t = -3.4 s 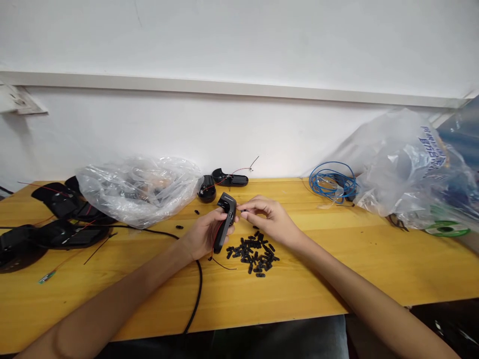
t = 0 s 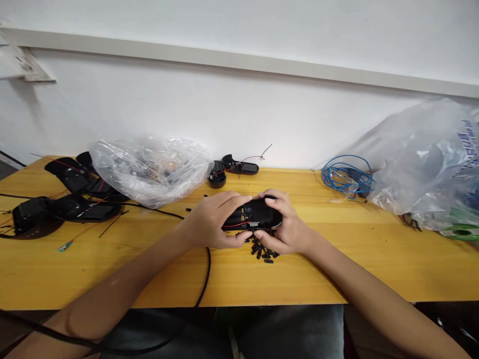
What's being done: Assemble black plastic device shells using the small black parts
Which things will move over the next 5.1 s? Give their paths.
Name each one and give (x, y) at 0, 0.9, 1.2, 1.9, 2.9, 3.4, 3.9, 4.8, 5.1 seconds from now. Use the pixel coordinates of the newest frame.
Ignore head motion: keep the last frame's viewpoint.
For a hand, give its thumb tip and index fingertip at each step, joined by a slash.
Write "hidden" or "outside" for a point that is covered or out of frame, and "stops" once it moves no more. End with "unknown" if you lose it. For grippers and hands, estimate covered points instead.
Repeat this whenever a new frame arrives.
black plastic shell with wires: (251, 215) (257, 196) (258, 195) (257, 194) (360, 224) hidden hidden hidden hidden
black plastic shell with wires: (217, 175) (217, 175) (217, 175) (217, 175) (217, 175) (225, 178) (226, 172) (225, 191) (221, 190)
left hand: (248, 228)/(255, 201) (249, 207)/(252, 184) (250, 203)/(251, 187) (250, 202)/(256, 183) (231, 194)/(235, 176) (229, 183)/(227, 185) (212, 163)/(217, 165) (227, 181)/(236, 185) (223, 182)/(231, 186)
right hand: (255, 232)/(264, 201) (260, 203)/(264, 180) (260, 203)/(262, 184) (257, 201)/(261, 182) (358, 225)/(352, 192) unknown

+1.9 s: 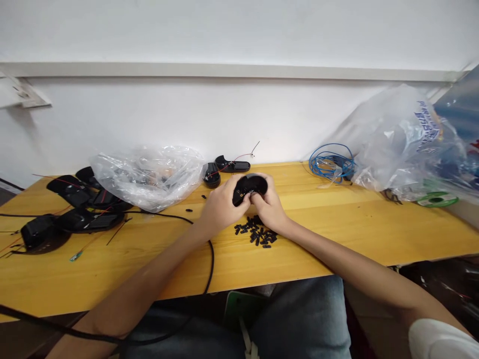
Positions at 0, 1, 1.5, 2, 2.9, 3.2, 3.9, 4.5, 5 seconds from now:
black plastic shell with wires: (249, 187) (337, 198) hidden hidden hidden hidden hidden hidden hidden
black plastic shell with wires: (212, 176) (212, 176) (218, 175) (216, 167) (218, 185) (215, 185) (218, 187) (220, 189) (230, 191)
left hand: (244, 195)/(247, 177) (226, 190)/(228, 174) (223, 180)/(222, 183) (204, 163)/(209, 165) (220, 179)/(229, 182) (218, 180)/(225, 183) (223, 182)/(229, 186) (229, 185)/(228, 195) (237, 188)/(232, 188)
right hand: (250, 194)/(252, 176) (333, 198)/(329, 172) unknown

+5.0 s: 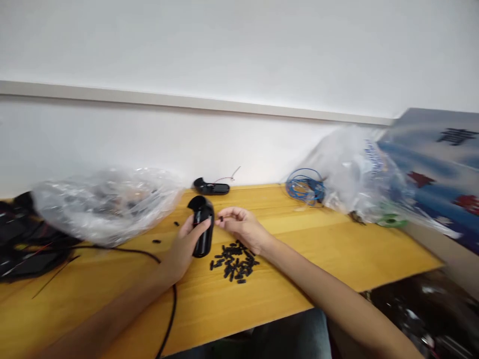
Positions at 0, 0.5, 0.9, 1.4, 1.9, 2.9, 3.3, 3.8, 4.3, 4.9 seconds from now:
black plastic shell with wires: (202, 225) (204, 223) (205, 225) (207, 224) (207, 229) (208, 233) (210, 243) (210, 239) (218, 221) (226, 211)
left hand: (214, 218)/(211, 215) (215, 218)/(209, 215) (210, 219)/(210, 216) (215, 221)/(210, 217) (220, 232)/(214, 216) (211, 250)/(209, 222) (213, 261)/(214, 230) (215, 253)/(219, 230) (216, 232)/(215, 212) (223, 222)/(219, 214)
right hand: (218, 224)/(221, 215) (218, 225)/(222, 214) (221, 219)/(224, 214) (219, 220)/(222, 215) (217, 226)/(215, 214) (218, 259)/(218, 206) (222, 261)/(221, 234) (223, 251)/(227, 232) (225, 226)/(230, 201) (228, 221)/(233, 204)

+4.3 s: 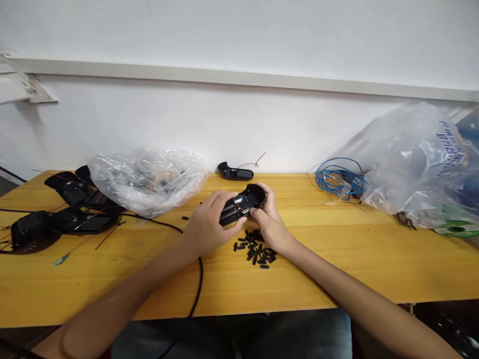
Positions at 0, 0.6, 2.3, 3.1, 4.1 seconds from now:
black plastic shell with wires: (242, 204) (250, 195) (249, 199) (247, 199) (241, 198)
left hand: (239, 215)/(239, 195) (245, 206)/(241, 198) (243, 208)/(244, 193) (244, 207)/(245, 191) (242, 210)/(244, 185)

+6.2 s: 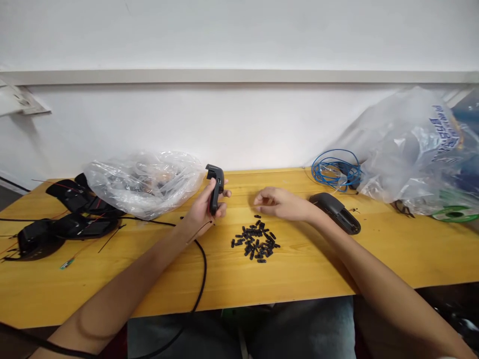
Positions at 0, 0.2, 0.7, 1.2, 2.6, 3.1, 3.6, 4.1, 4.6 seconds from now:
black plastic shell with wires: (216, 188) (223, 195) (227, 198) (234, 201) (237, 210) (243, 196) (241, 207) (244, 207) (249, 192)
small black plastic part: (257, 216) (257, 217) (248, 202) (244, 199) hidden hidden hidden hidden hidden
left hand: (217, 175)/(227, 182) (223, 180)/(231, 189) (232, 187)/(233, 199) (241, 194)/(238, 197) (244, 202)/(242, 198) (248, 210)/(241, 192) (239, 223)/(238, 199) (244, 221)/(244, 202) (246, 205)/(243, 185)
right hand: (255, 209)/(256, 209) (256, 217)/(257, 218) (248, 208)/(246, 203) (243, 205)/(246, 199) (240, 208)/(238, 200) (247, 203)/(250, 182) (249, 229)/(249, 190) (250, 222)/(254, 199) (251, 201)/(253, 180)

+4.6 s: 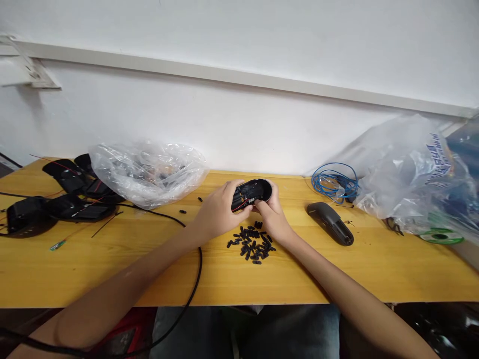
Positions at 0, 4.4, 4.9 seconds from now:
right hand: (253, 203)/(257, 182) (283, 212)/(296, 193) (273, 190)/(279, 183)

